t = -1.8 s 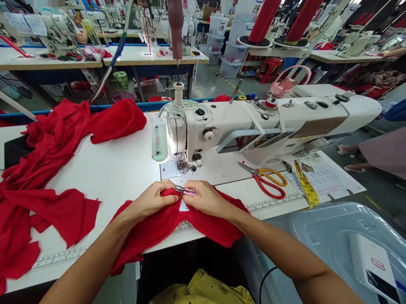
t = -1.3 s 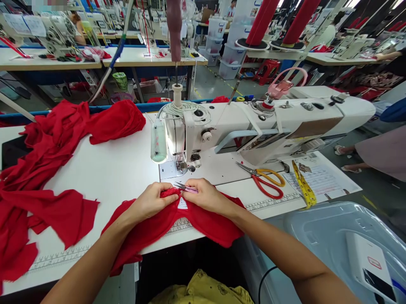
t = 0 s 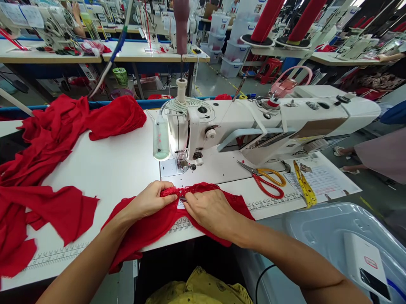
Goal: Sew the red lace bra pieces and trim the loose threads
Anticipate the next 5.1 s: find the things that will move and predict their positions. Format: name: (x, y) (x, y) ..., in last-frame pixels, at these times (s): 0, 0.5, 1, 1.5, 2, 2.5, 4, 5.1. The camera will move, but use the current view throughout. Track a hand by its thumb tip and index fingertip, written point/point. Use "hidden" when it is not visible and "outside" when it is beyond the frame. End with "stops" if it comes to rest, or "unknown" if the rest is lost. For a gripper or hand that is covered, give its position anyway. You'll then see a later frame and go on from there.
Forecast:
red lace bra piece: (181, 212) (181, 212) (180, 212) (179, 209) (174, 211) (176, 214) (181, 205) (160, 238)
small pink thread snips: (184, 199) (186, 200) (183, 201) (186, 194) (184, 213) (189, 211) (200, 189) (187, 249)
left hand: (179, 196)/(169, 201) (179, 194)/(169, 200) (179, 195)/(171, 200) (175, 193)/(167, 199) (175, 194)/(168, 200) (172, 195)/(165, 200) (175, 192)/(178, 202) (170, 214)/(166, 197)
right hand: (190, 200)/(194, 207) (189, 201)/(196, 206) (195, 202)/(193, 208) (189, 199)/(192, 198) (188, 201)/(179, 198) (185, 204)/(178, 200) (209, 186)/(199, 182) (175, 247)/(176, 240)

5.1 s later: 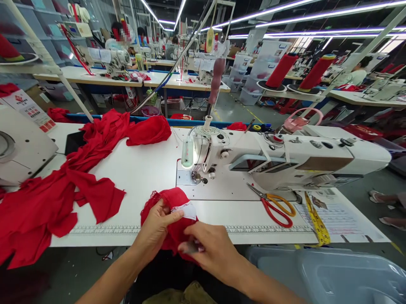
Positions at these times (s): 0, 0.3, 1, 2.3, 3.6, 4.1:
red lace bra piece: (176, 227) (181, 228) (182, 229) (183, 230) (187, 231) (187, 234)
small pink thread snips: (194, 247) (200, 213) (197, 212) (199, 212) (200, 218) (193, 217)
left hand: (187, 209)/(183, 198) (190, 211)/(185, 197) (193, 214)/(186, 200) (193, 209)/(189, 202) (198, 216)/(192, 205) (199, 220)/(184, 213)
right hand: (184, 242)/(186, 237) (200, 212)/(196, 207) (196, 214)/(193, 207) (198, 214)/(195, 205) (203, 217)/(191, 206) (198, 216)/(190, 216)

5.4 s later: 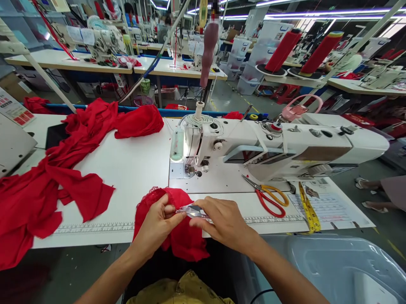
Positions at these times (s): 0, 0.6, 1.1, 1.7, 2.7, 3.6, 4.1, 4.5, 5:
red lace bra piece: (179, 230) (181, 229) (180, 228) (185, 205) (180, 203) stops
small pink thread snips: (195, 212) (214, 208) (212, 206) (235, 236) (192, 205) (190, 204) (188, 204) (189, 205) (194, 193)
left hand: (191, 211)/(174, 210) (192, 209)/(186, 199) (188, 210)/(182, 196) (160, 197)/(159, 193) (179, 189)/(181, 190) (176, 186)/(183, 189) (169, 186)/(178, 190) stops
right hand: (191, 218)/(195, 206) (202, 205)/(202, 203) (202, 204)/(202, 208) (223, 230)/(227, 241) (197, 200)/(184, 198) (194, 203)/(187, 197) (194, 204)/(187, 197) (192, 204)/(187, 197) (189, 194)/(193, 191)

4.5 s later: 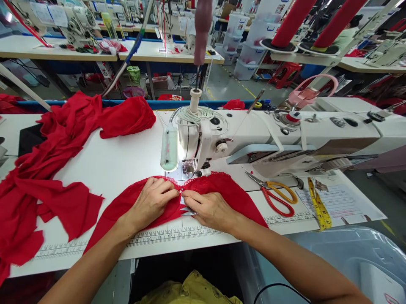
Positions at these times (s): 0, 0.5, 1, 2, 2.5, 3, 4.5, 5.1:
small pink thread snips: (188, 211) (194, 199) (186, 196) (183, 195) (184, 204) (184, 203) (188, 204) (184, 201)
left hand: (169, 192)/(177, 196) (168, 191)/(175, 196) (168, 191)/(175, 197) (164, 191)/(174, 196) (168, 190)/(174, 196) (166, 190)/(173, 196) (176, 194)/(170, 196) (177, 192)/(167, 196)
right hand: (192, 210)/(186, 202) (188, 201)/(192, 196) (184, 197)/(195, 202) (184, 197)/(195, 202) (187, 201)/(180, 197) (190, 201)/(181, 195) (187, 204)/(192, 208) (185, 202)/(192, 210)

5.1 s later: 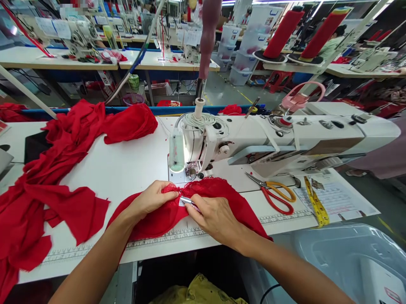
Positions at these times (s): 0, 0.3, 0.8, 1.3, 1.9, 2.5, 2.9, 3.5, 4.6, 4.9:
small pink thread snips: (189, 202) (188, 202) (184, 201) (186, 202) (185, 202) (184, 201) (199, 202) (192, 212) (198, 208) (200, 207)
left hand: (182, 193)/(172, 198) (183, 193)/(173, 198) (183, 194)/(173, 199) (184, 193)/(171, 198) (183, 193)/(170, 198) (181, 192)/(172, 198) (174, 188)/(166, 192) (180, 194)/(172, 199) (179, 209)/(186, 198) (179, 207)/(184, 197)
right hand: (190, 203)/(197, 210) (188, 203)/(196, 209) (186, 203)/(194, 210) (186, 203)/(196, 210) (187, 204)/(196, 209) (187, 203)/(195, 208) (200, 206)/(201, 202) (199, 205)/(187, 202) (204, 204)/(188, 199) (206, 202)/(190, 198)

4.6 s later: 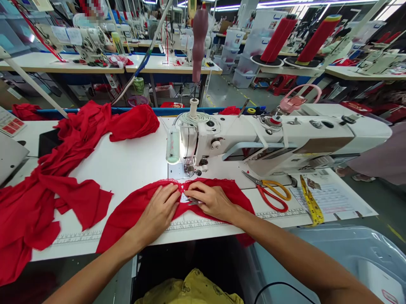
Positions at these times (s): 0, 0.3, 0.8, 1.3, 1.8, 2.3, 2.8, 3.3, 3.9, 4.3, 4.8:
small pink thread snips: (194, 202) (196, 200) (197, 198) (191, 199) (193, 199) (190, 194) (187, 195) (198, 195) (196, 193) (193, 194) (197, 192)
right hand: (200, 198)/(186, 194) (202, 196)/(187, 192) (198, 197)/(189, 187) (194, 197)/(184, 190) (198, 196)/(184, 189) (191, 193)/(184, 186) (190, 194)/(182, 186) (198, 193)/(188, 188) (191, 195)/(186, 182) (190, 196)/(184, 185) (190, 197)/(189, 181)

